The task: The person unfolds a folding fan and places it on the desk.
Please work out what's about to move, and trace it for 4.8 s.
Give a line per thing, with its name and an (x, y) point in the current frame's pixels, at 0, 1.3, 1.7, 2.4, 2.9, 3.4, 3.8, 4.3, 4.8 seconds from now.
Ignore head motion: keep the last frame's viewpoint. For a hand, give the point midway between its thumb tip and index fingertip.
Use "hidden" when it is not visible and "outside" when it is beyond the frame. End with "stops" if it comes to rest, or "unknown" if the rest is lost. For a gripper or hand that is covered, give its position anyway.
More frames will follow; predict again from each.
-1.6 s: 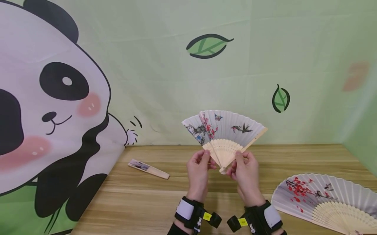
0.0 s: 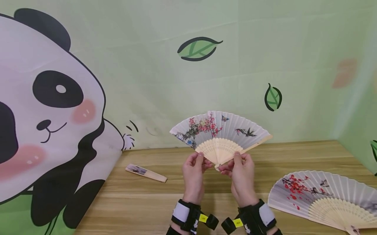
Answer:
small floral folding fan: (220, 136) (223, 136) (226, 142) (230, 150) (232, 153) (234, 158) (235, 160) (238, 161) (241, 161)
left hand: (200, 149) (203, 151) (207, 154) (213, 159) (215, 161) (217, 164) (218, 166) (222, 168) (223, 170)
right hand: (230, 151) (237, 150) (240, 152) (245, 155) (247, 157) (248, 160) (248, 162) (251, 165) (253, 168)

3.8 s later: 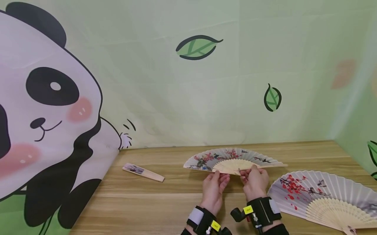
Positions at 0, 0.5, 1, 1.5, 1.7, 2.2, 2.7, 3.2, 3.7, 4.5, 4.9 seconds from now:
small floral folding fan: (233, 160) (237, 160) (239, 161) stops
left hand: (216, 166) (220, 168) (221, 169) (218, 171) (216, 170) (210, 166) (185, 159) (152, 161) (141, 169) (150, 173) (152, 173)
right hand: (247, 162) (249, 165) (251, 168) (254, 167) (252, 166) (245, 161) (210, 148) (176, 152) (163, 160) (158, 170) (157, 170)

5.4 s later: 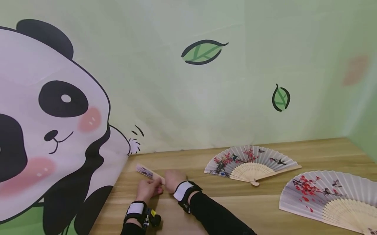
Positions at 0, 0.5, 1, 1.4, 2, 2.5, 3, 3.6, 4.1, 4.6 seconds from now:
small floral folding fan: (154, 176) (160, 166) (184, 154) (212, 155) (237, 151) (243, 151) (246, 155) (240, 156) (236, 153) (232, 148)
left hand: (161, 176) (167, 168) (187, 161) (212, 161) (237, 159) (242, 159) (240, 160) (234, 155) (228, 153) (222, 151)
right hand: (167, 178) (170, 177) (186, 175) (210, 173) (233, 168) (241, 161) (241, 156) (237, 158) stops

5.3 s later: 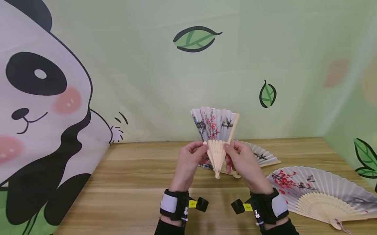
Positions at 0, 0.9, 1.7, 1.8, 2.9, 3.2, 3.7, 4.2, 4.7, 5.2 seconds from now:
small floral folding fan: (216, 138) (216, 135) (218, 133) (218, 133) (218, 131) (219, 130) (220, 128) (222, 126) (224, 124) (224, 123)
left hand: (204, 143) (202, 141) (201, 139) stops
right hand: (220, 147) (224, 146) (226, 143) (226, 143) (229, 142) (231, 141) (234, 138) (237, 137) (240, 137) (242, 137)

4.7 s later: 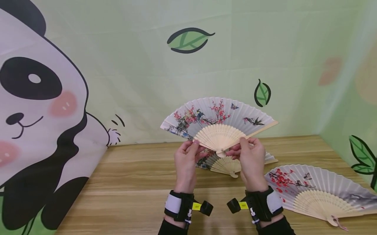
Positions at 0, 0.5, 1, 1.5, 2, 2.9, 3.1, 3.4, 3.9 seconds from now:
small floral folding fan: (219, 124) (220, 123) (221, 122) (221, 122) (217, 123) (149, 153) (141, 163) (139, 173) hidden
left hand: (195, 138) (195, 139) (196, 139) (196, 140) (192, 141) (130, 168) (123, 177) (119, 185) unknown
right hand: (236, 137) (238, 137) (238, 137) (239, 138) (235, 139) (169, 163) (161, 172) (157, 180) unknown

